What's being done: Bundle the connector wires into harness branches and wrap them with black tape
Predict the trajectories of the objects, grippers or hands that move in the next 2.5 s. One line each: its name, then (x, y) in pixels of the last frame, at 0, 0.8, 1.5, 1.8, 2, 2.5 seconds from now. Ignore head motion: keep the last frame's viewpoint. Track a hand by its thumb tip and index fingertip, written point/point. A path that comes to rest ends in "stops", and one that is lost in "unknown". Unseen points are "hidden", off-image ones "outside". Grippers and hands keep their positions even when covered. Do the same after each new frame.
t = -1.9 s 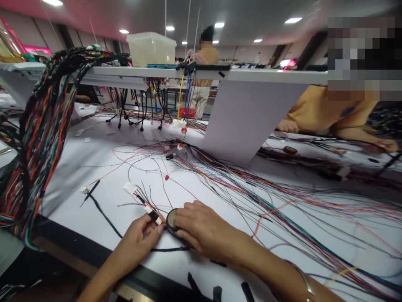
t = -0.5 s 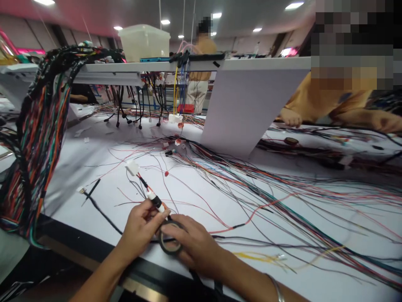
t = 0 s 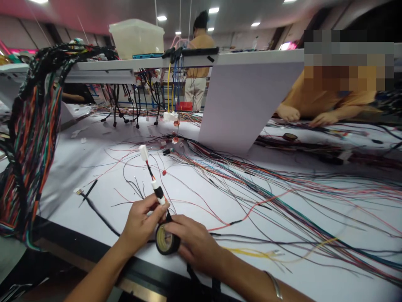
black tape roll: (167, 238) (185, 226) (180, 224) (189, 227) (178, 225) (190, 221)
harness branch with white connector: (159, 192) (137, 204) (184, 181) (142, 195) (151, 205) (190, 173)
left hand: (165, 204)/(164, 215) (170, 208)/(176, 216) (193, 203)/(179, 218) (170, 199)/(176, 211) (180, 213)/(189, 219) (200, 193)/(191, 207)
right hand: (179, 237)/(168, 227) (188, 223)/(184, 215) (184, 227)/(179, 211) (192, 225)/(185, 212) (190, 215)/(187, 199) (190, 221)/(187, 208)

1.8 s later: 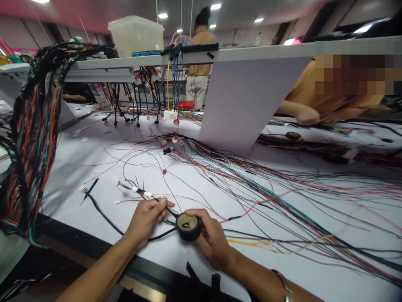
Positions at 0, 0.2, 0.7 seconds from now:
black tape roll: (188, 226) (178, 223) (190, 219)
harness branch with white connector: (141, 193) (150, 203) (190, 171)
left hand: (169, 197)/(176, 209) (179, 212)/(188, 217) (199, 191)/(190, 205)
right hand: (191, 223)/(185, 211) (190, 213)/(187, 198) (189, 219)/(187, 207)

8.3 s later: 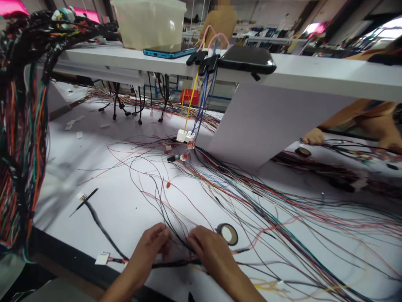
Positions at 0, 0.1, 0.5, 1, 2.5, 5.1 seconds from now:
thin wire branch: (175, 232) (175, 233) (171, 237) (178, 239) (148, 235) (139, 201)
left hand: (172, 227)/(171, 239) (169, 225)/(171, 236) (163, 222)/(168, 223) (158, 219)/(164, 220) (115, 210)/(118, 199) unknown
right hand: (191, 234)/(192, 242) (187, 239)/(188, 244) (185, 238)/(180, 244) (192, 224)/(191, 230) (175, 224)/(173, 207) unknown

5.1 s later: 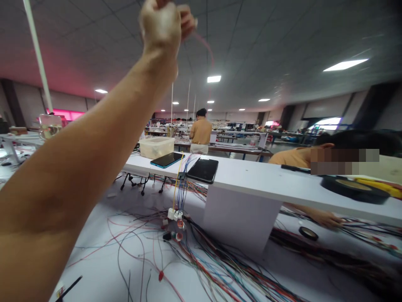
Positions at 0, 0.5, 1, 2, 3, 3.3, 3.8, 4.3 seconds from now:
thin wire branch: (139, 289) (139, 289) outside outside outside outside outside outside
black connector with pink wire: (182, 21) (222, 299) outside outside outside outside outside outside
left hand: (172, 20)/(193, 1) (245, 290)/(259, 277) outside (92, 291)/(103, 287) (99, 299)/outside (93, 301)/outside outside/(115, 294) (107, 285)/(118, 289)

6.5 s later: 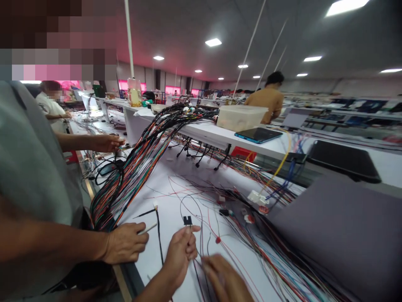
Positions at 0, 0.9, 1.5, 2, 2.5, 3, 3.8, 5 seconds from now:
black tape roll: hidden outside hidden hidden (233, 278) (230, 251) (213, 259) (185, 253)
thin wire branch: (194, 258) (208, 285) (209, 281) (210, 280) (209, 275) (213, 271) (214, 301) (185, 230)
black connector with pink wire: (187, 221) (198, 217) (200, 217) (202, 217) (209, 221) (218, 228) (224, 227) (182, 214)
left hand: (192, 226)/(198, 230) (204, 235)/(205, 241) (204, 236)/(205, 245) (205, 236)/(207, 246) (211, 242)/(213, 256) (214, 245)/(217, 265) (220, 255)/(215, 254) (193, 225)/(194, 234)

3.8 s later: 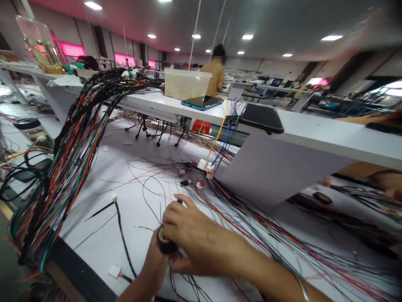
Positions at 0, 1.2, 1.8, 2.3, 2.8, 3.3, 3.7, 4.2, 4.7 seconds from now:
black tape roll: (166, 240) (138, 245) (141, 253) (147, 262) (153, 246) (159, 256) (159, 278) (167, 280) (181, 288)
thin wire branch: (172, 273) (138, 221) (143, 228) (146, 227) (159, 246) (164, 246) (153, 232) (153, 237) (160, 236)
black connector with pink wire: (180, 201) (134, 204) (130, 207) (131, 206) (125, 211) (135, 219) (144, 197) (141, 191) (148, 187)
left hand: (176, 228)/(173, 228) (145, 212)/(150, 220) (141, 215)/(149, 218) (144, 211)/(152, 214) (149, 227)/(158, 229) (148, 229)/(158, 232) (163, 241)/(167, 249) (158, 240)/(165, 243) (162, 236)/(168, 240)
right hand: (166, 257)/(170, 245) (150, 254)/(140, 231) (150, 253)/(144, 237) (157, 259)/(141, 240) (169, 245)/(164, 230) (179, 250)/(176, 233) (165, 275)/(154, 262) (177, 280)/(166, 272) (185, 279)/(173, 268)

